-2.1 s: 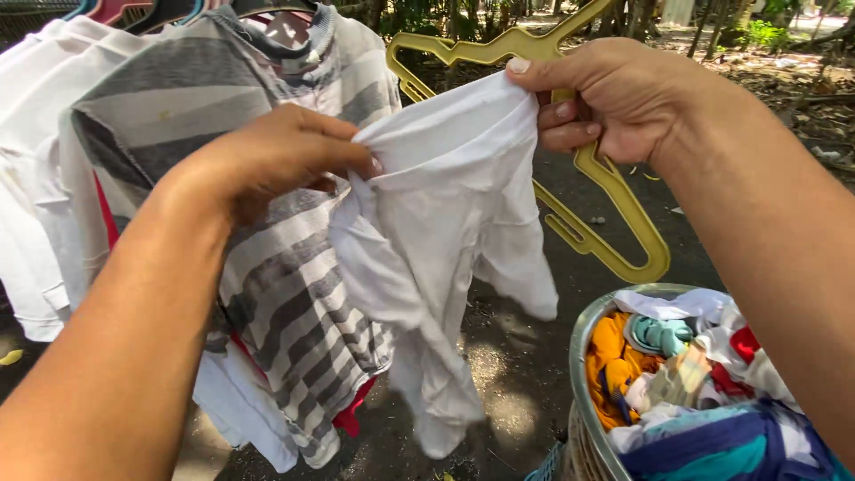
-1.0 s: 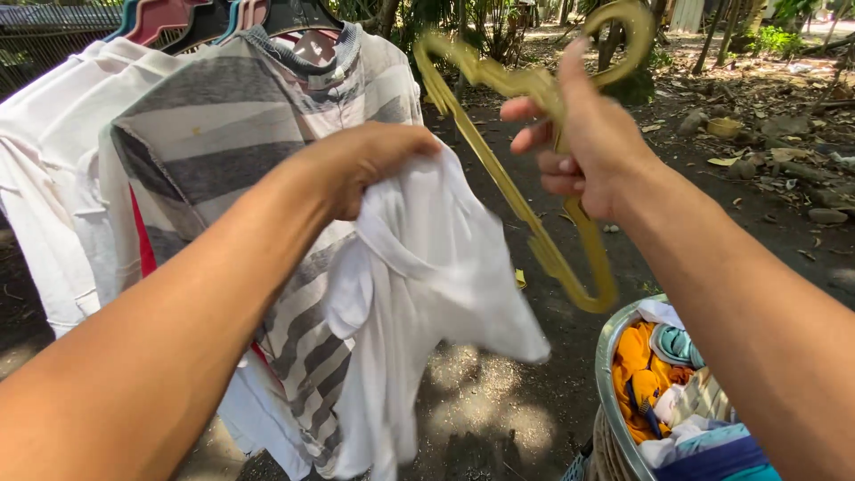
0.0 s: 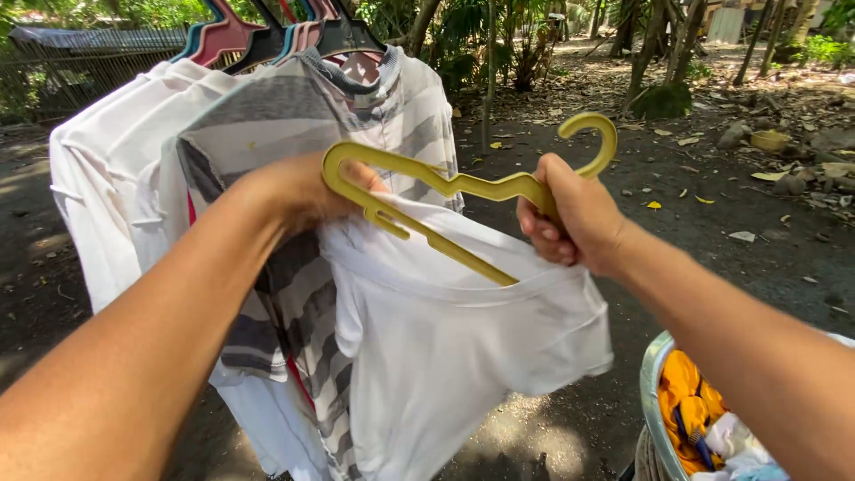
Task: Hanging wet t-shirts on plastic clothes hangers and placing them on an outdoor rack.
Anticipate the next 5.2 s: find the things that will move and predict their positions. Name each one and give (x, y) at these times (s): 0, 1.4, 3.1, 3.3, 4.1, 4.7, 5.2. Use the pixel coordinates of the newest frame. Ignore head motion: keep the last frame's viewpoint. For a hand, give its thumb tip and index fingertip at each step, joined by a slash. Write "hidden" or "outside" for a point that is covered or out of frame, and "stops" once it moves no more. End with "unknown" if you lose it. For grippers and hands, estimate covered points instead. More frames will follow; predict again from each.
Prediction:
white t-shirt: (454, 341) (538, 351) (435, 249) (400, 222) (421, 258) stops
yellow plastic hanger: (501, 207) (509, 187) hidden hidden (388, 52) hidden hidden
pale lavender t-shirt: (762, 354) (762, 354) (762, 354) (762, 354) (762, 354) (762, 354) outside
left hand: (382, 212)/(385, 213) (442, 201)/(420, 198) (400, 87)/(379, 117) (322, 82)/(311, 81) (414, 135)/(413, 71) (763, 307)/(782, 310) outside/(795, 342)
right hand: (539, 169)/(539, 220) (498, 147)/(509, 178) outside/(444, 5) unknown

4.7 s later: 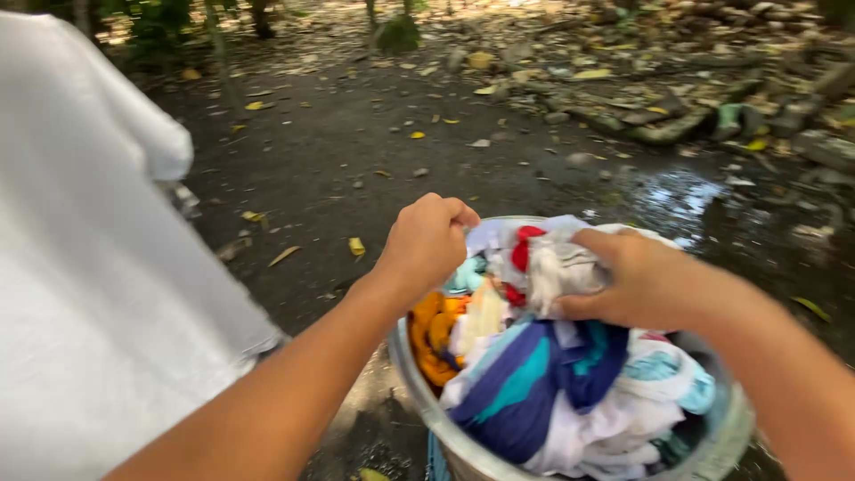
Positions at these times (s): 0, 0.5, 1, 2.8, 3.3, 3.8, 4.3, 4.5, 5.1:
pale lavender t-shirt: (501, 238) (501, 254) (498, 217) (403, 153) (396, 172) (394, 174) (314, 155) (264, 176) (233, 268)
red plastic hanger: hidden hidden hidden outside (662, 46) (746, 143) (460, 76) (335, 64) (223, 131)
beige garment: (561, 271) (566, 302) (582, 294) stops
left hand: (456, 225)/(470, 222) (537, 242)/(503, 235) (528, 163)/(525, 174) (446, 108)/(418, 125) (419, 106)/(412, 112) (414, 134)/(418, 123) (322, 151)/(321, 126) (251, 164)/(260, 149) (71, 197)/(157, 218)
right hand: (558, 303)/(574, 239) (563, 343)/(563, 261) (559, 215)/(565, 190) unknown

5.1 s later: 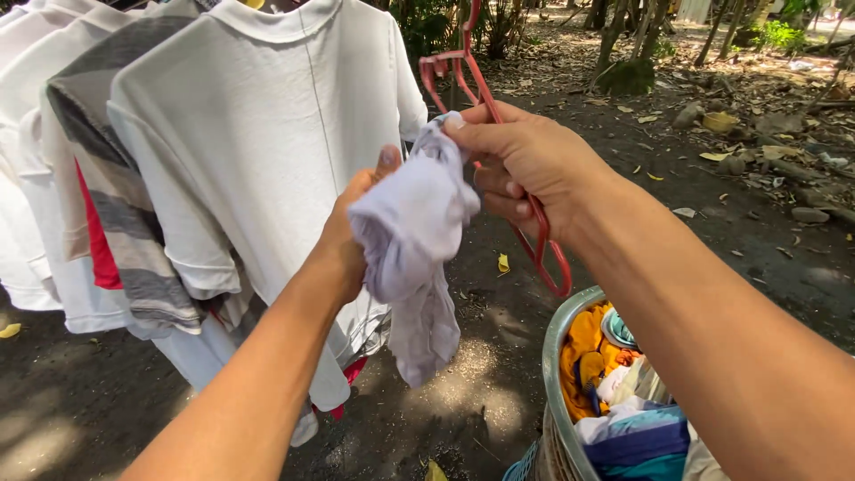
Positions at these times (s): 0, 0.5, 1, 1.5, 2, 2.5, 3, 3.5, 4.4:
pale lavender t-shirt: (417, 240) (409, 245) (360, 274) (350, 313) (351, 332) (302, 291) (411, 258) (472, 228) (497, 240)
red plastic hanger: (494, 140) (449, 114) (487, 135) (485, 189) (432, 92) (316, 63) (393, 124) (451, 121) (471, 94)
left hand: (380, 155)/(407, 186) (381, 116)/(390, 140) (396, 119)/(389, 124) (396, 199)/(368, 203) (404, 206)/(383, 215) (310, 104)/(337, 127) (324, 178)/(323, 176) (307, 203)/(291, 197) (414, 140)/(390, 141)
right hand: (452, 128)/(456, 131) (421, 123)/(432, 139) (465, 138)/(468, 157) (518, 138)/(491, 178) outside/(509, 79) outside/(413, 92) (418, 60)/(475, 104) (447, 83)/(513, 104) (440, 59)/(474, 97)

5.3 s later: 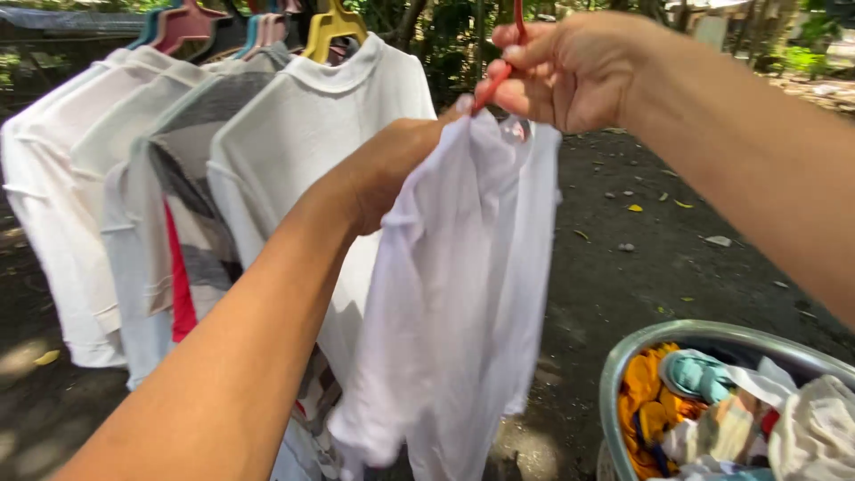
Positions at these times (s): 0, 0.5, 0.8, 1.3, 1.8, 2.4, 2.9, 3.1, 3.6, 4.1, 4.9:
pale lavender t-shirt: (461, 294) (409, 269) (421, 258) (383, 205) (355, 254) (361, 248) (353, 240) (350, 245) (375, 268) stops
red plastic hanger: (501, 94) (479, 129) (441, 37) outside (360, 31) (374, 56) (374, 56) (374, 56) (374, 56) hidden hidden
beige garment: (815, 430) (815, 430) (815, 430) (815, 430) (815, 430) (815, 430) (815, 430) (815, 430) (815, 430) (815, 430) (786, 428)
left hand: (470, 100)/(478, 147) (392, 114)/(386, 141) (386, 61)/(380, 121) outside/(261, 1) (307, 99)/(297, 112) (282, 180)/(279, 143) (219, 283)/(245, 234) (283, 283)/(268, 299) (328, 113)/(309, 82) (644, 368)/(643, 343) (694, 411)/(720, 380)
right hand: (510, 60)/(501, 50) (474, 122)/(464, 106) (447, 12)/outside outside (363, 15)/(379, 7) (411, 49)/(410, 64) (442, 84)/(445, 82) (462, 173)/(465, 154) (430, 321)/(431, 318) (809, 386)/(806, 367) outside

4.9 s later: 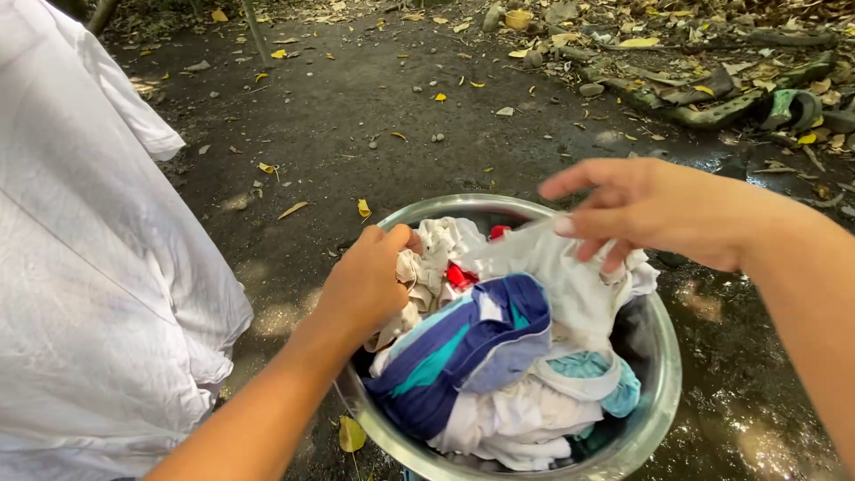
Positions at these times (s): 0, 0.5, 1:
beige garment: (425, 274) (408, 256) (408, 256)
white garment with red stripes: (568, 274) (577, 254) (570, 273)
left hand: (401, 282)/(417, 247) (532, 346)/(529, 221) (529, 296)/(495, 251)
right hand: (564, 237)/(553, 208) (532, 290)/(525, 278) (616, 302)/(591, 217)

